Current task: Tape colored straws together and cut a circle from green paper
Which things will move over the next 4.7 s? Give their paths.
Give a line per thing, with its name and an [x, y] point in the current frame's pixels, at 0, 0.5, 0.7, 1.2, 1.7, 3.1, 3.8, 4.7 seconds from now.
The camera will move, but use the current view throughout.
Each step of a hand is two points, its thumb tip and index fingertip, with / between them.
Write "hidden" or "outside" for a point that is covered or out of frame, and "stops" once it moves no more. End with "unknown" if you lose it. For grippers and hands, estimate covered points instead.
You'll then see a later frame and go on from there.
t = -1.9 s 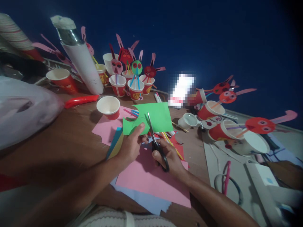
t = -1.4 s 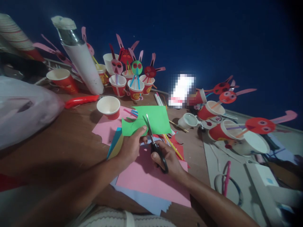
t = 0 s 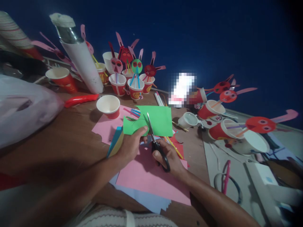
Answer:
right hand: [152, 153]/[153, 150] [151, 152]/[153, 150] [151, 152]/[153, 150] [152, 152]/[153, 151] [151, 153]/[153, 151] [153, 154]/[157, 154] [151, 155]/[159, 158] [153, 154]/[158, 158]

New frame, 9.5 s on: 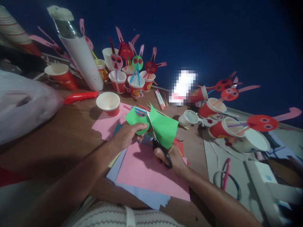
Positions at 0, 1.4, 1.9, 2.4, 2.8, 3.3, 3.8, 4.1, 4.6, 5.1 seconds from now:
green paper sheet: [153, 125] [152, 126] [152, 127] [152, 127] [152, 127] [152, 127] [148, 127] stops

